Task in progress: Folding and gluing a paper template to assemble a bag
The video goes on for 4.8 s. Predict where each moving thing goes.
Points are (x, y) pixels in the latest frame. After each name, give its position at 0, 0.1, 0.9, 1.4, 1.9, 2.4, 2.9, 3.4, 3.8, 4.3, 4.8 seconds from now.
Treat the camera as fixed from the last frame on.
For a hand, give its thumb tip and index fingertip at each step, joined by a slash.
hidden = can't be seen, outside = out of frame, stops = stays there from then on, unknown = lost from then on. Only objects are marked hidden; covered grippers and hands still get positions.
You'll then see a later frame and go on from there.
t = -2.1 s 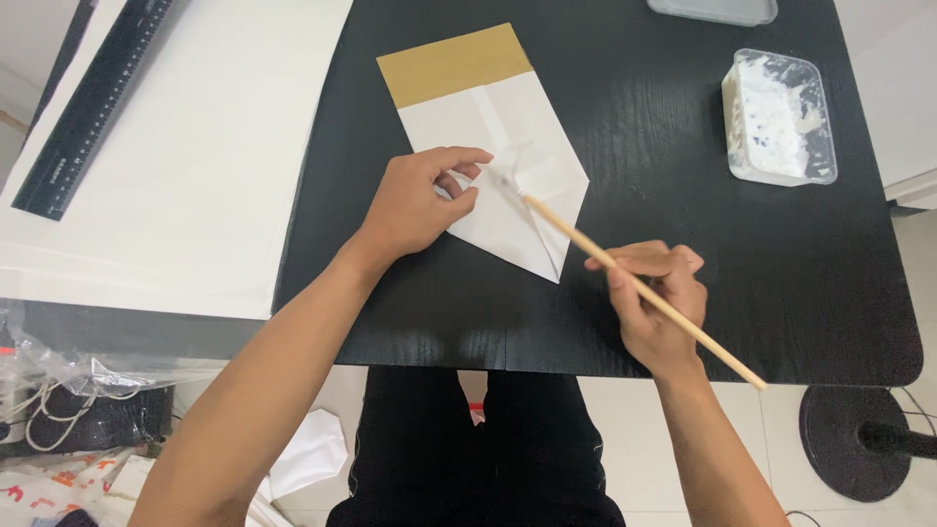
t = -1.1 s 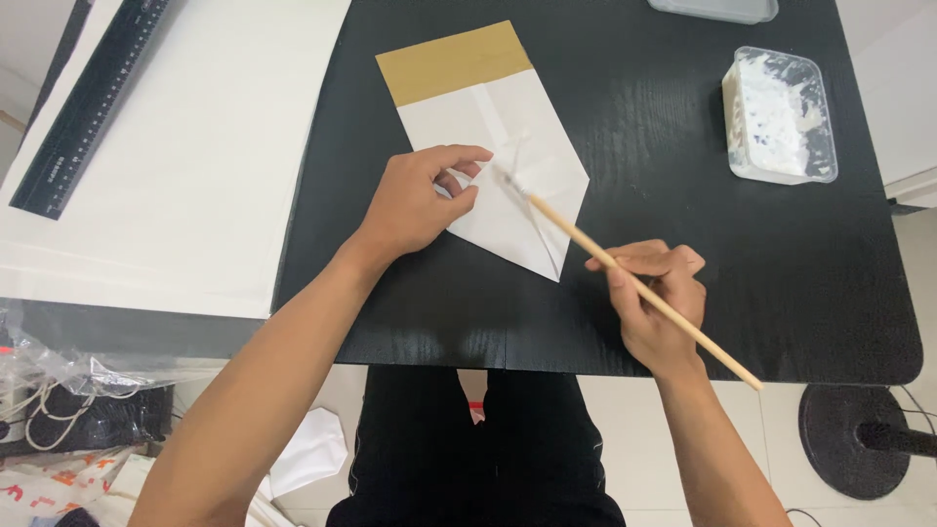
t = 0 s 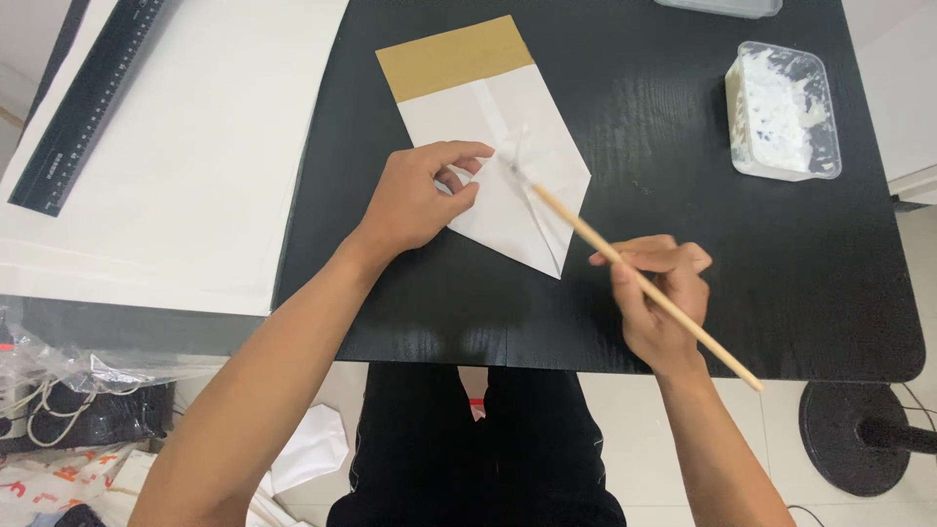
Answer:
wooden-handled glue brush: (634, 274) (620, 279) (674, 255) (717, 193) (825, 159) (920, 105) (925, 103) outside (796, 111) (705, 84) (691, 82)
left hand: (469, 188)/(486, 152) (469, 187)/(487, 151) (467, 186)/(484, 148) (433, 176)/(458, 145) stops
right hand: (615, 257)/(620, 261) (603, 262)/(610, 263) (684, 242)/(680, 238) (755, 205)/(741, 211) (844, 177)/(859, 175) (905, 104)/(904, 104) (906, 104)/(906, 100) outside (831, 86)/(828, 90) (673, 87)/(664, 94) (657, 83)/(645, 90)

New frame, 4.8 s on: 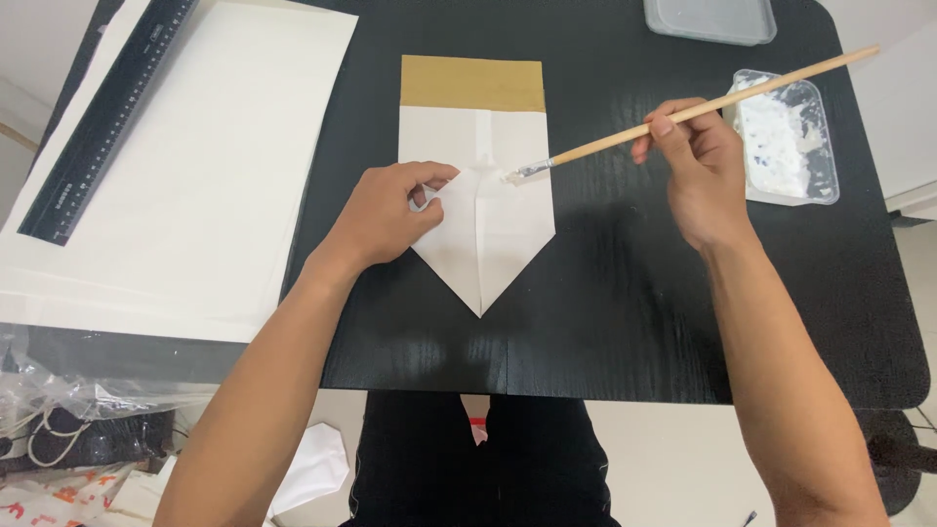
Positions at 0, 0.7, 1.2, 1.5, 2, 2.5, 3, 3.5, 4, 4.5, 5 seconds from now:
wooden-handled glue brush: (690, 114) (688, 109) (689, 97) (675, 102) (680, 102) (691, 117) (690, 115) (692, 114) (680, 105) (694, 124) (687, 112)
right hand: (656, 115)/(645, 121) (651, 112)/(649, 120) (654, 99)/(646, 108) (650, 100)/(648, 108) (649, 100)/(647, 110) (656, 113)/(653, 129) (657, 108)/(654, 128) (656, 110)/(653, 126) (655, 96)/(650, 111) (658, 119)/(656, 135) (657, 103)/(651, 118)

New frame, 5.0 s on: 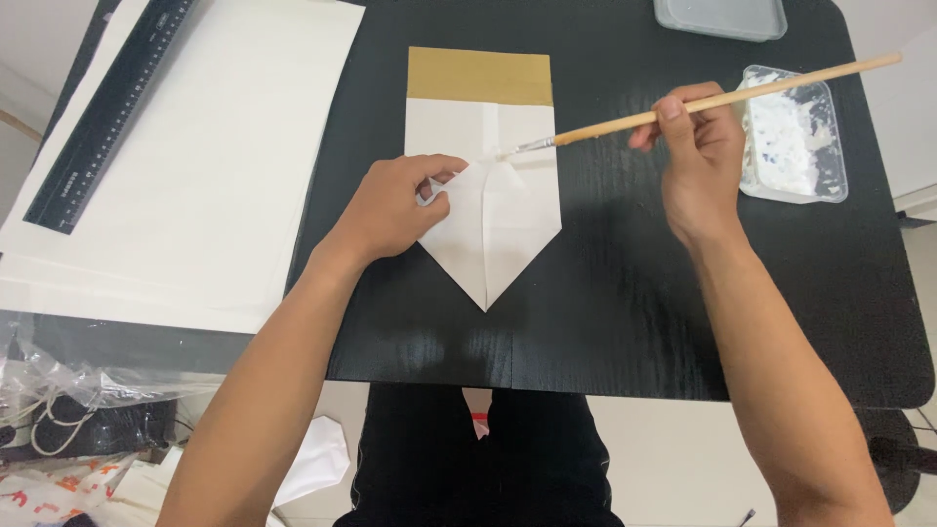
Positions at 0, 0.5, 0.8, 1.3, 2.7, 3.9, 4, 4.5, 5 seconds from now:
wooden-handled glue brush: (698, 105) (802, 134) (834, 196) (787, 201) stops
left hand: (440, 195)/(462, 170) (440, 199)/(462, 175) (443, 197)/(465, 175) (442, 200)/(464, 180) (448, 201)/(470, 183) (469, 218)/(474, 227) (475, 223)/(478, 232) (485, 224)/(481, 239) (483, 229)/(478, 239)
right hand: (667, 97)/(661, 112) (827, 128)/(806, 129) (822, 187)/(805, 167) (851, 235)/(850, 150) (534, 208)/(518, 188) (533, 231)/(518, 230) (532, 235)/(516, 236) (527, 240)/(515, 241) (549, 227)/(514, 226)

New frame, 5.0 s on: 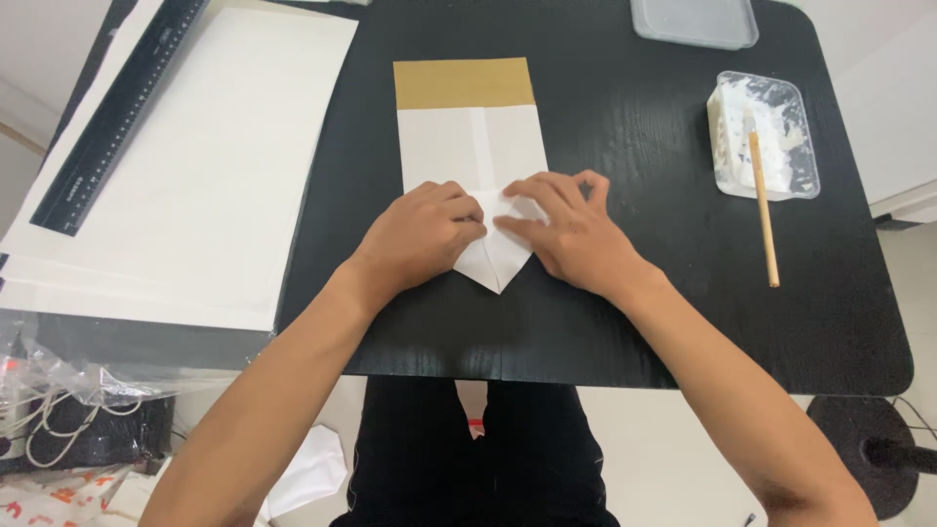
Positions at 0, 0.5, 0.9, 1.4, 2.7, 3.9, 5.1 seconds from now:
left hand: (475, 226)/(471, 237) (474, 228)/(472, 236) (470, 232)/(474, 238) (458, 223)/(476, 229) (457, 225)/(468, 241) (446, 298)/(475, 297) (462, 288)/(488, 284)
right hand: (537, 223)/(504, 223) (557, 216)/(525, 204) (534, 243)/(500, 235) (551, 233)/(499, 208) (536, 248)/(504, 244) (549, 291)/(529, 281) (551, 282)/(533, 270)

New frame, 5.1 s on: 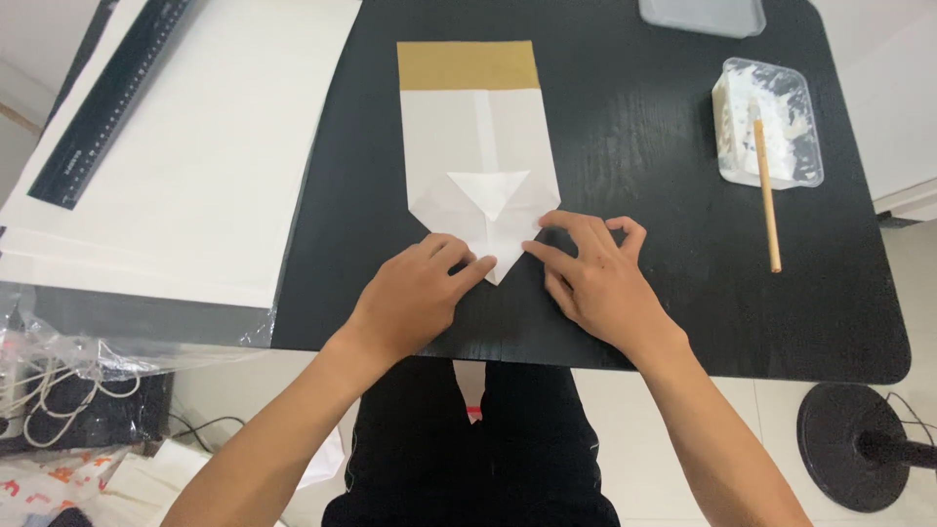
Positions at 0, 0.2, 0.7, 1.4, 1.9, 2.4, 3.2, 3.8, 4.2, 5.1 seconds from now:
white paper bag with gold band: (480, 154) (479, 154) (479, 155) (479, 160) (478, 160) (480, 161) (481, 166) (483, 171) stops
left hand: (460, 269)/(487, 267) (454, 275)/(481, 270) (455, 274)/(474, 274) (476, 226)/(483, 230) (479, 226)/(479, 232) (478, 233)/(486, 234) (473, 297)/(472, 270) (545, 309)/(535, 246) (533, 316)/(516, 272) (490, 356)/(484, 290)
right hand: (551, 265)/(532, 253) (531, 292)/(514, 281) (518, 305)/(505, 296) (515, 304)/(500, 292) (513, 304)/(504, 297) (517, 304)/(502, 286) (519, 304)/(508, 292) (562, 280)/(550, 245) (562, 277)/(548, 250) (512, 350)/(511, 312)

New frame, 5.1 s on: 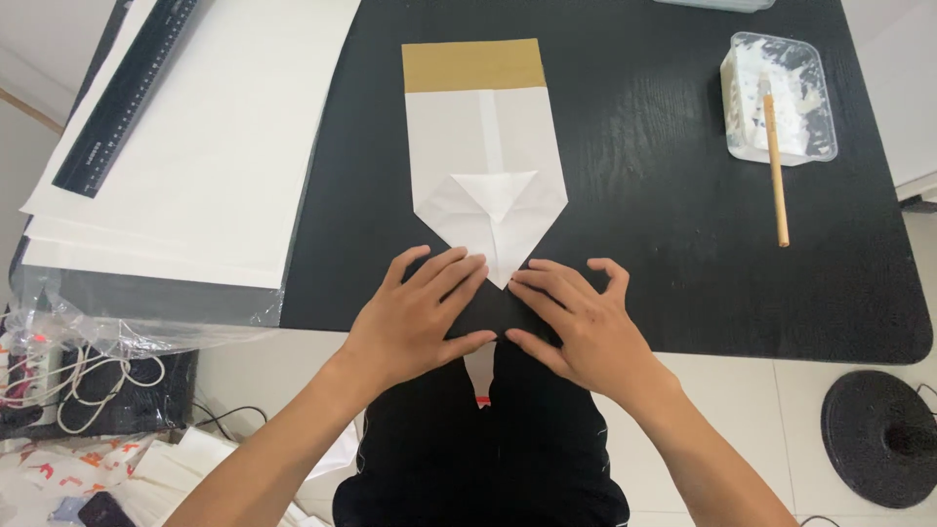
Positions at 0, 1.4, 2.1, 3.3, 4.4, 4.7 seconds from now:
white paper bag with gold band: (486, 155) (494, 241) (493, 240) (492, 241) (495, 231) (496, 212)
left hand: (491, 334)/(485, 270) (460, 346)/(462, 348) (503, 354)/(503, 340) (523, 375)/(523, 366) (472, 344)/(460, 342) (475, 315)/(461, 318)
right hand: (512, 328)/(511, 291) (544, 345)/(540, 349) (538, 345)/(536, 349) (541, 345)/(540, 349) (544, 338)/(543, 336) (541, 317)/(541, 317)

